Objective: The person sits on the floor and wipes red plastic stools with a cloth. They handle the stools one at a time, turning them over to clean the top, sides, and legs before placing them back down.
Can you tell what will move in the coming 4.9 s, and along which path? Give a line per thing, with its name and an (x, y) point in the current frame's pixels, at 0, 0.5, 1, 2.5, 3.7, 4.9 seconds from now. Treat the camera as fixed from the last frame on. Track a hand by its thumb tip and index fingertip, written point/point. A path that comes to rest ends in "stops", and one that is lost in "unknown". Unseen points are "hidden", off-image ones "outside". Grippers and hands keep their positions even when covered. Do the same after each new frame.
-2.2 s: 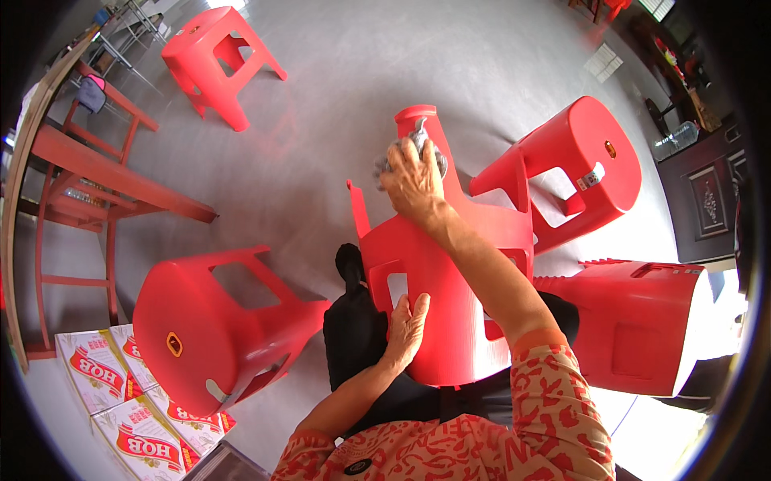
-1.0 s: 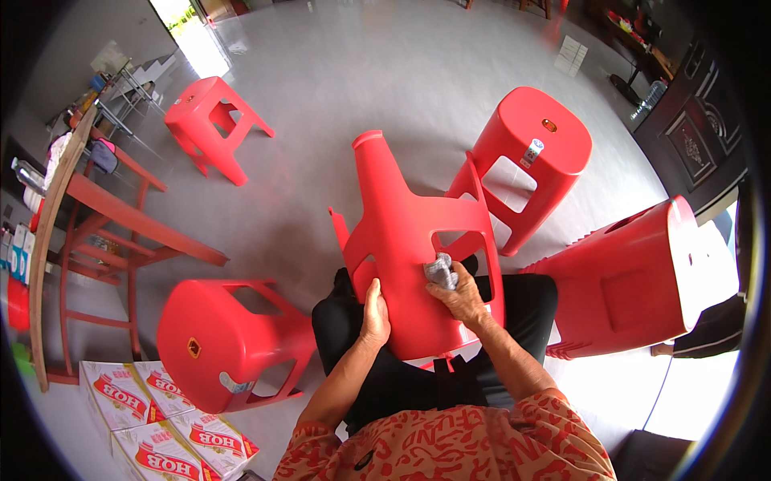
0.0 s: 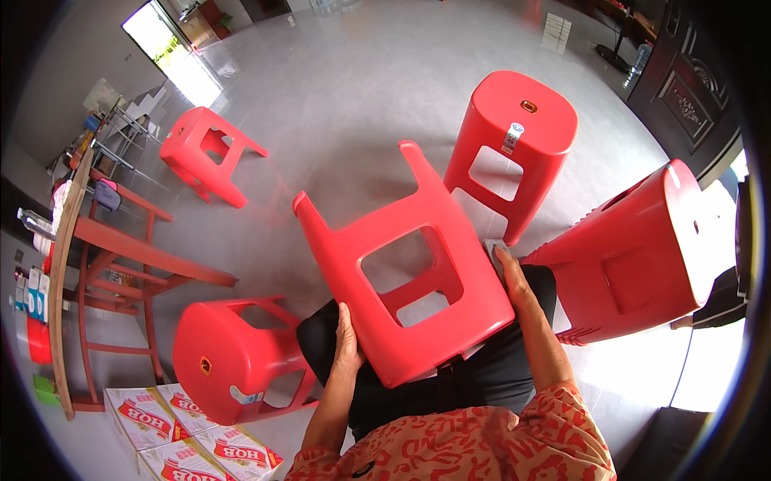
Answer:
grey cleaning cloth: (495, 253) (433, 212) (437, 196) (345, 233) (400, 307) (415, 339)
left hand: (337, 302)/(356, 296) (356, 304)/(369, 304) (365, 302)/(374, 303) (381, 293)/(381, 298) (349, 297)/(389, 287) (343, 294)/(383, 281)
right hand: (499, 245)/(484, 251) (428, 232)/(434, 209) (430, 206)/(439, 196) (359, 248)/(345, 236) (392, 335)/(384, 327) (415, 370)/(404, 359)

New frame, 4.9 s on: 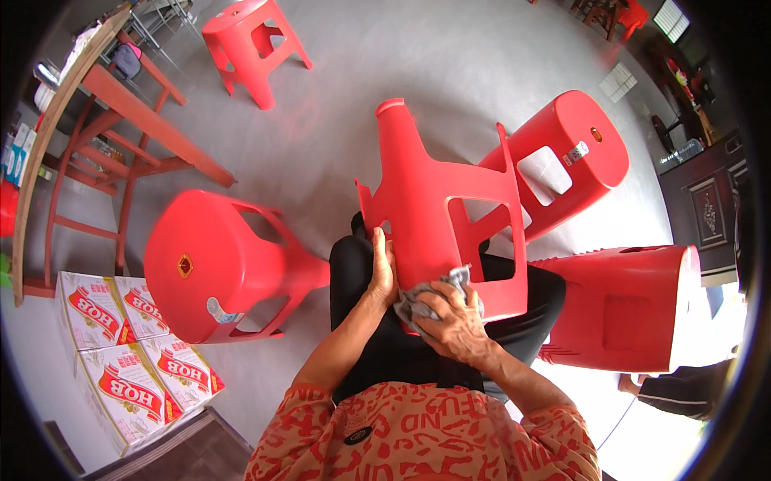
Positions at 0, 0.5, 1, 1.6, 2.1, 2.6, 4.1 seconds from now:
red plastic stool: (440, 228) (444, 223) (444, 232) (470, 244) (473, 240) (464, 230) (467, 228)
grey cleaning cloth: (436, 299) (454, 273) (478, 210) (501, 148) (458, 164) (427, 167) (488, 157)
left hand: (373, 229)/(416, 230) (387, 231)/(405, 224) (405, 270)/(404, 249) (444, 246)/(442, 236) (410, 200)/(426, 206) (378, 200)/(404, 205) (439, 237)/(432, 197)
right hand: (424, 331)/(419, 317) (448, 295)/(457, 260) (470, 228)/(473, 204) (491, 151)/(489, 144) (456, 193)/(457, 168) (417, 189)/(416, 165) (474, 166)/(486, 142)

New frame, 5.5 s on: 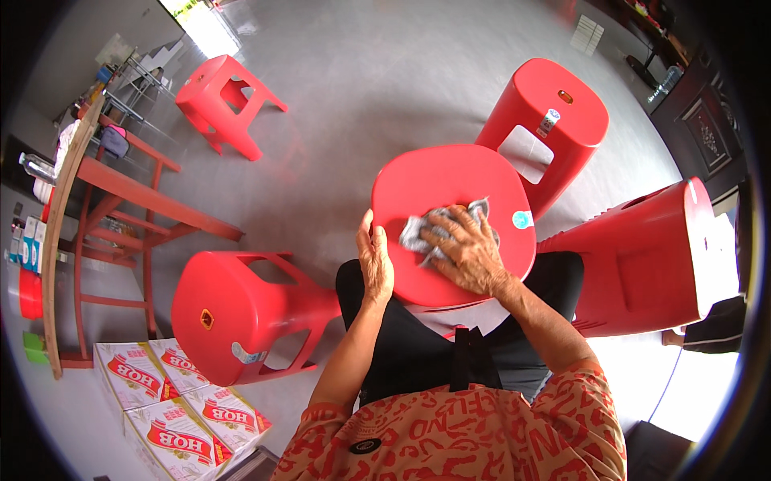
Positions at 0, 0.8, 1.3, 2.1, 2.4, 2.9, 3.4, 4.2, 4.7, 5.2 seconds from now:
red plastic stool: (452, 228) (451, 228) (453, 227) (422, 195) (419, 197) (420, 196) (422, 193) (423, 192) (423, 193) (445, 181)
grey cleaning cloth: (438, 232) (433, 273) (517, 245) (472, 202) (489, 185) (500, 192) (468, 230) (467, 230) (473, 240) (512, 188)
left hand: (375, 228)/(370, 212) (378, 226)/(359, 208) (391, 221)/(355, 194) (369, 218)/(378, 214) (368, 222)/(374, 217) (369, 220)/(377, 213) (375, 217)/(379, 213) (378, 214)/(377, 211) (376, 215)/(379, 210) (433, 213)/(432, 220)
right hand: (438, 258)/(427, 232) (423, 303)/(415, 277) (510, 257)/(528, 237) (456, 216)/(479, 193) (493, 194)/(498, 181) (500, 195)/(497, 188) (445, 252)/(472, 221) (448, 242)/(482, 217) (474, 239)/(471, 230) (512, 185)/(505, 178)

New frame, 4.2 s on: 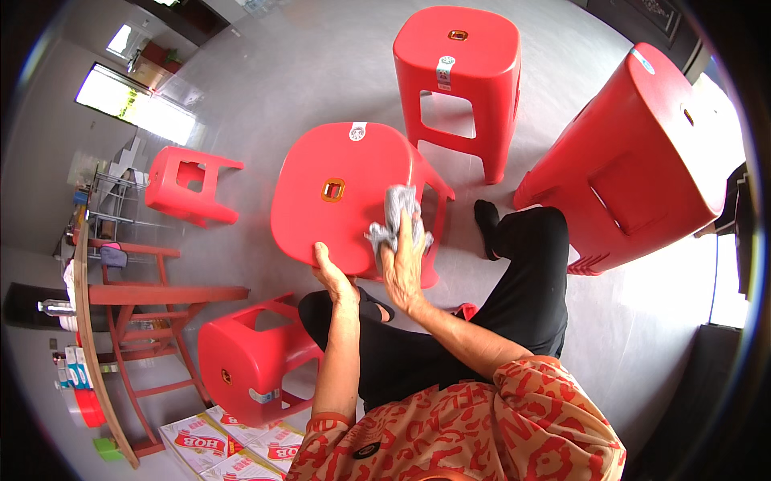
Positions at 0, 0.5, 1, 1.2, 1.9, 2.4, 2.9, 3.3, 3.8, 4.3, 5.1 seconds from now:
red plastic stool: (355, 202) (354, 204) (366, 185) (371, 186) (363, 190) (364, 187) (369, 185) (365, 182) (362, 185) (359, 186) (377, 198)
grey cleaning cloth: (399, 225) (421, 228) (441, 157) (438, 167) (460, 230) (416, 197) (376, 125) (339, 211) (304, 161) (309, 220) (298, 198)
left hand: (317, 242)/(324, 236) (314, 245)/(323, 235) (360, 223)/(375, 224) (368, 223)/(380, 223) (380, 246)/(386, 255) (316, 215)/(305, 217) (323, 215)/(314, 213) (304, 224)/(318, 213) (307, 221)/(317, 215) (277, 225)/(308, 210) (304, 226)/(324, 217)
right hand: (385, 243)/(408, 206) (418, 227)/(418, 217) (437, 155)/(432, 150) (434, 178)/(441, 162) (459, 211)/(457, 213) (411, 227)/(410, 195) (378, 149)/(366, 124) (356, 239)/(334, 226) (314, 180)/(298, 163) (326, 247)/(310, 240) (306, 217)/(293, 199)

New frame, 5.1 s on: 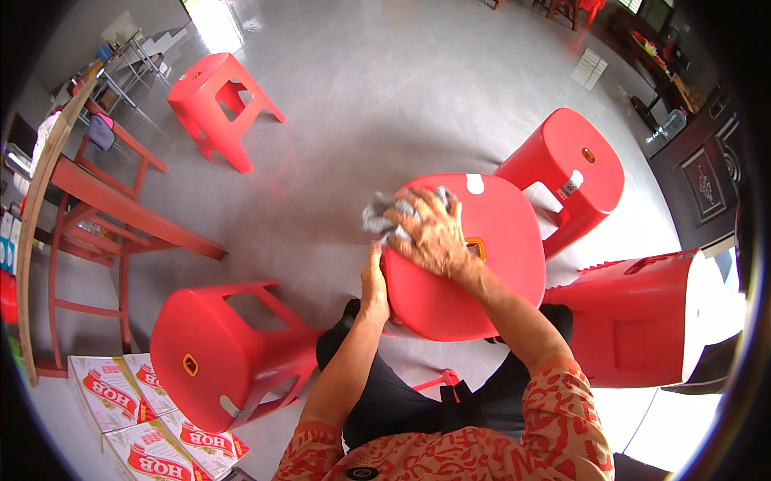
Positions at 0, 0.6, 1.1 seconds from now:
grey cleaning cloth: (398, 215) (437, 188) (506, 186)
left hand: (374, 242)/(389, 240) (390, 239)/(397, 243) (399, 241)/(396, 245)
right hand: (395, 240)/(392, 214) (426, 216)/(431, 184) (498, 205)/(511, 181)

